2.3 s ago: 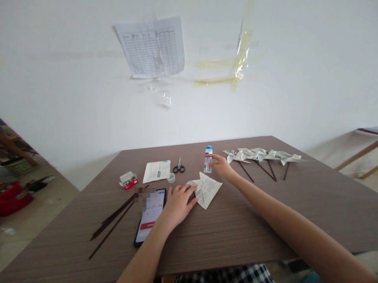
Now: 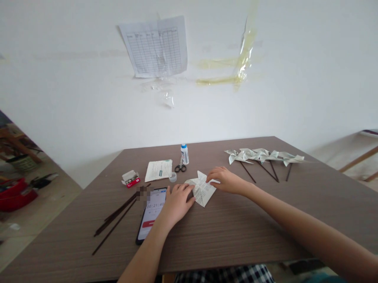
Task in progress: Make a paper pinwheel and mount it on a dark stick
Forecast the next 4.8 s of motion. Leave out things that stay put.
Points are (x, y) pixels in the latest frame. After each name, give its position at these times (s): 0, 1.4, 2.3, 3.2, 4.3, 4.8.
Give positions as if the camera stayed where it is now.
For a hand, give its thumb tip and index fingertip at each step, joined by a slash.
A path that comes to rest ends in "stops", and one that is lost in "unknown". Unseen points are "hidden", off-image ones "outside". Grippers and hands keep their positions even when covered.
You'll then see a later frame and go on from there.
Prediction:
right hand: (211, 183)/(205, 185) (206, 198)/(203, 195) (208, 190)/(203, 195) (207, 184)/(203, 183) (206, 187)/(204, 189) (206, 188)/(201, 188)

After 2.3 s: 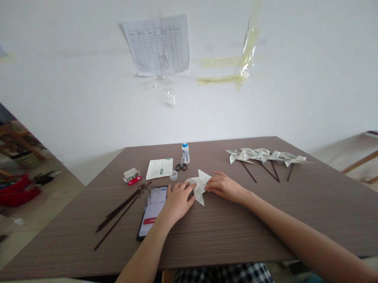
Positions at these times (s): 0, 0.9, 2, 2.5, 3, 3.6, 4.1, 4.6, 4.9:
right hand: (209, 189)/(204, 194) (208, 183)/(204, 182) (207, 186)/(204, 188) stops

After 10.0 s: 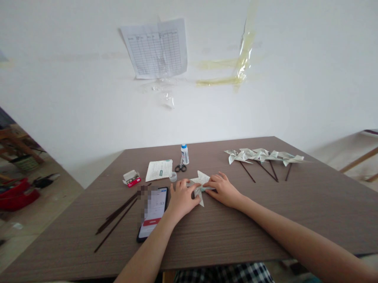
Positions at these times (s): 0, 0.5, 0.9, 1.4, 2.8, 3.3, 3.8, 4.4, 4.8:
left hand: (196, 196)/(199, 184) (197, 196)/(200, 186) (196, 196)/(200, 186) (197, 196)/(200, 185) (193, 194)/(197, 182) (189, 191)/(193, 180) (187, 190)/(188, 176) (195, 194)/(197, 181) (195, 195)/(195, 181)
right hand: (206, 189)/(202, 188) (206, 189)/(202, 188) (206, 189)/(202, 188) (207, 189)/(201, 188) (212, 181)/(205, 180) (211, 186)/(204, 185) (211, 186)/(205, 186) (210, 191)/(202, 191) (205, 188)/(200, 184)

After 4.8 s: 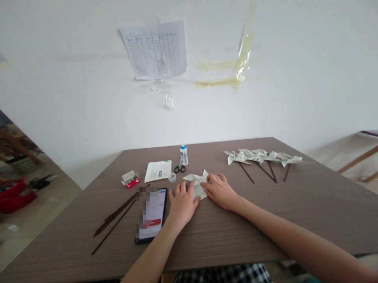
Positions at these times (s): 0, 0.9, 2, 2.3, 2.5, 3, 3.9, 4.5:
glue bottle with blue tip: (184, 156) (184, 156) (183, 156) (183, 156) (185, 157) (202, 156) (217, 167) (210, 175)
left hand: (194, 196)/(194, 182) (194, 197)/(192, 183) (187, 195)/(189, 183) (187, 198)/(190, 184) (187, 197)/(190, 185) (191, 198)/(193, 185) (197, 200)/(198, 187) (200, 201)/(201, 188)
right hand: (204, 189)/(199, 185) (206, 184)/(200, 179) (181, 160)/(183, 148) (181, 159)/(181, 153) (183, 159)/(184, 153) (200, 157)/(203, 147) (210, 174)/(208, 164) (203, 181)/(213, 183)

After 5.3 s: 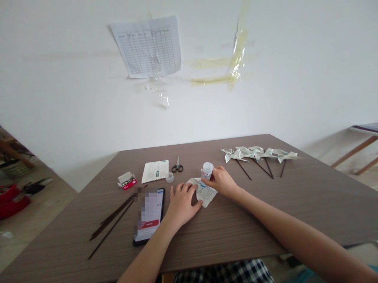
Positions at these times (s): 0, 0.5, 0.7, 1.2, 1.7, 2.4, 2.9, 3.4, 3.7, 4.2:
glue bottle with blue tip: (206, 174) (205, 173) (213, 165) (211, 167) (208, 162) (206, 169) (214, 163) (208, 173) (204, 175) (213, 161)
right hand: (200, 180)/(207, 180) (199, 178)/(207, 177) (206, 165)/(211, 170) (205, 172)/(203, 162) (209, 178)/(207, 156) (209, 174)/(210, 169) (215, 159)/(220, 155) (205, 171)/(207, 162) (200, 177)/(200, 170) (215, 158)/(224, 161)

